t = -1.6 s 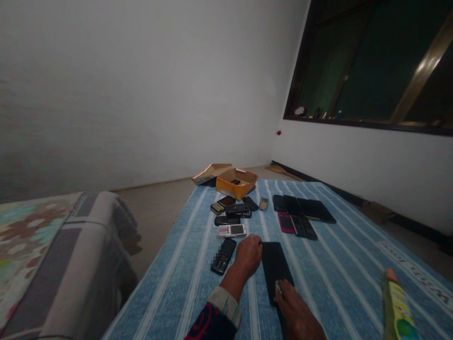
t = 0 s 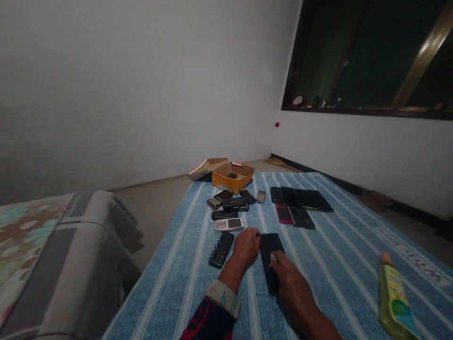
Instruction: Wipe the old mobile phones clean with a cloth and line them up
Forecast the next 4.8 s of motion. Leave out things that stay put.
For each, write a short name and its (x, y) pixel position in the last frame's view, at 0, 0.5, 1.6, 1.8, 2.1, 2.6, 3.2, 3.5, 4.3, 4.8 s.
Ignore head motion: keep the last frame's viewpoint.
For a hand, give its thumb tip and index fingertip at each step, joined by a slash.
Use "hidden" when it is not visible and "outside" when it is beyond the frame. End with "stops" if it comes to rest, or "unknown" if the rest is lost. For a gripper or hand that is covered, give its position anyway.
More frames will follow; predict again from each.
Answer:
small wadded wiping cloth: (273, 258) (264, 237) (269, 263) (269, 257) (270, 260) (273, 266) (276, 263) (274, 261) (264, 238) (265, 234)
right hand: (282, 277)/(269, 262) (268, 244)/(258, 241) (282, 283)/(265, 263) (280, 276)/(265, 259) (281, 280)/(267, 261) (287, 288)/(269, 266) (288, 285)/(271, 265) (285, 282)/(269, 263) (268, 246)/(258, 241) (269, 242)/(261, 239)

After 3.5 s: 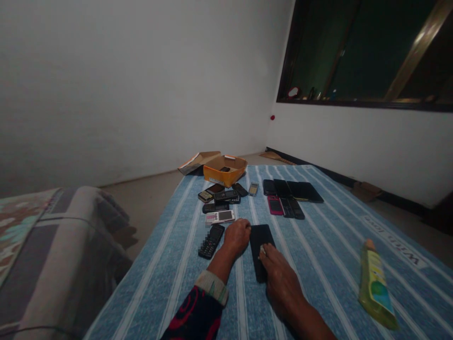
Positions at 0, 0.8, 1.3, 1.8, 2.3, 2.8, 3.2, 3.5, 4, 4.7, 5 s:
large smartphone with black screen and white back: (264, 251) (262, 252) (263, 254) (263, 255) (267, 259) stops
small wadded wiping cloth: (262, 251) (253, 230) (254, 226) (264, 230) (260, 233) (255, 233) (257, 235) (257, 235) (257, 235) (256, 235) hidden
left hand: (248, 228)/(250, 229) (247, 228)/(250, 231) (248, 228)/(250, 231) (249, 229)/(250, 231) (248, 232)/(250, 235) (249, 236)/(252, 239) (250, 237)/(252, 239) (251, 238)/(252, 240) (251, 238)/(252, 240) (252, 239)/(251, 241) (253, 265)/(247, 253)
right hand: (272, 270)/(258, 253) (256, 237)/(247, 233) (258, 233)/(250, 231) (269, 241)/(261, 230) (267, 242)/(258, 232) (260, 242)/(251, 240) (260, 242)/(255, 243) (261, 240)/(256, 242) (263, 240)/(257, 239) (266, 241)/(257, 239) (261, 242)/(251, 239)

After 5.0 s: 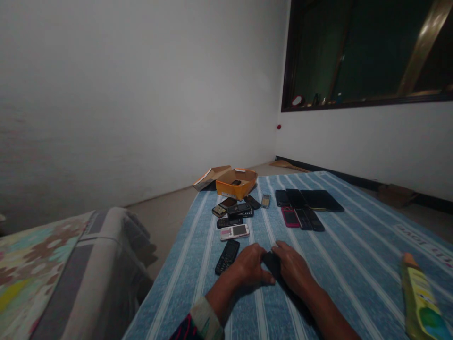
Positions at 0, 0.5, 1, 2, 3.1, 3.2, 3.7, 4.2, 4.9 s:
small wadded wiping cloth: hidden hidden hidden (270, 252) (274, 248) (276, 247) (286, 257) (297, 267) (301, 272)
left hand: (274, 282)/(266, 269) (272, 291)/(265, 260) (273, 292)/(265, 248) (275, 294)/(271, 245) (276, 293)/(277, 244) (276, 292)/(277, 244) (279, 294)/(279, 253) (279, 294)/(278, 250) (279, 290)/(277, 259)
right hand: (281, 257)/(270, 254) (272, 261)/(260, 255) (274, 263)/(263, 253) (270, 271)/(259, 261) (271, 264)/(264, 254) (275, 263)/(267, 256) (272, 265)/(265, 256) (306, 281)/(294, 267) (275, 272)/(266, 254)

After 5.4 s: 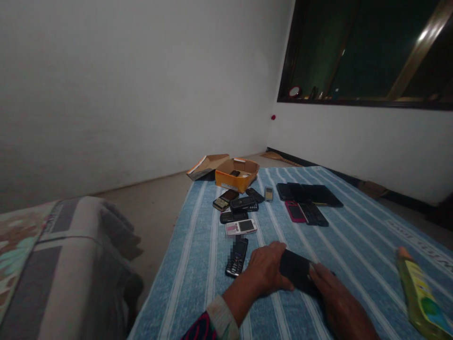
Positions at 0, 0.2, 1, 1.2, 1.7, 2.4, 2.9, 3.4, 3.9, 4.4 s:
small wadded wiping cloth: (311, 271) (295, 270) (316, 275) (294, 274) (314, 286) (314, 286) (284, 271) (308, 282) (293, 272) (298, 273)
left hand: (296, 295)/(287, 254) (295, 293)/(286, 257) (296, 296)/(286, 259) (296, 290)/(285, 259) (297, 298)/(287, 261) (289, 292)/(285, 260) (289, 287)/(287, 261) (286, 289)/(288, 258) (284, 281)/(287, 251) (283, 281)/(285, 251)
right hand: (331, 296)/(307, 271) (313, 293)/(292, 271) (332, 300)/(311, 276) (314, 300)/(292, 275) (337, 318)/(315, 292) (339, 318)/(314, 290) (307, 298)/(285, 276) (328, 307)/(306, 287) (310, 295)/(291, 279) (316, 299)/(296, 282)

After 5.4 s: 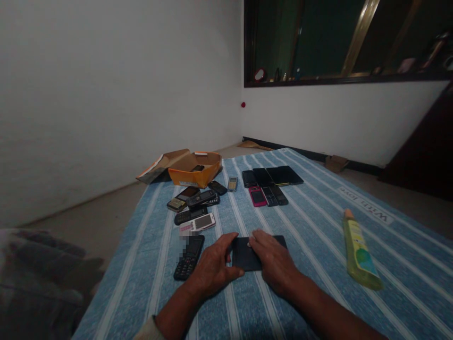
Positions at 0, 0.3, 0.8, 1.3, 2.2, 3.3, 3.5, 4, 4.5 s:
small wadded wiping cloth: (251, 243) (256, 241) (265, 239) (277, 233) (284, 228) (291, 252) (289, 251) (266, 264) (257, 262)
left hand: (237, 271)/(237, 236) (237, 272)/(238, 237) (238, 272)/(239, 235) (237, 269)/(239, 234) (236, 243)/(234, 228) (249, 292)/(261, 268) (250, 291)/(259, 263) (253, 297)/(251, 248) (253, 296)/(252, 252)
right hand: (261, 252)/(247, 240) (284, 248)/(269, 234) (278, 255)/(259, 240) (284, 238)/(272, 226) (283, 230)/(278, 221) (300, 258)/(288, 250) (300, 257)/(285, 250) (282, 279)/(262, 265) (267, 274)/(252, 266)

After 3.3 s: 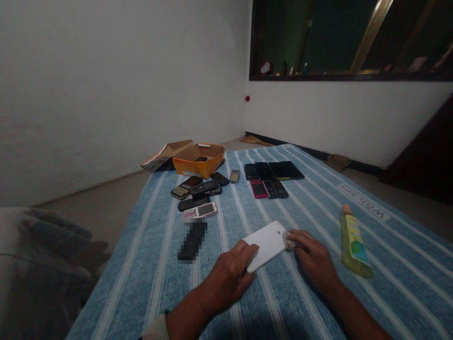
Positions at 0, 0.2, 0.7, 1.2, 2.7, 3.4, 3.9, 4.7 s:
small wadded wiping cloth: (288, 240) (286, 239) (264, 250) (255, 248) (273, 229) (273, 229) (256, 235) (254, 238)
left hand: (247, 274)/(259, 252) (247, 273)/(257, 248) (250, 278)/(250, 235) (251, 278)/(251, 239) (262, 300)/(264, 259) (266, 291)/(257, 248) (250, 272)/(244, 242) (242, 270)/(236, 241)
right hand: (297, 246)/(285, 238) (297, 245)/(282, 238) (278, 264)/(260, 250) (264, 259)/(250, 251) (279, 234)/(271, 227) (278, 234)/(269, 227) (260, 245)/(253, 239) (262, 247)/(250, 237)

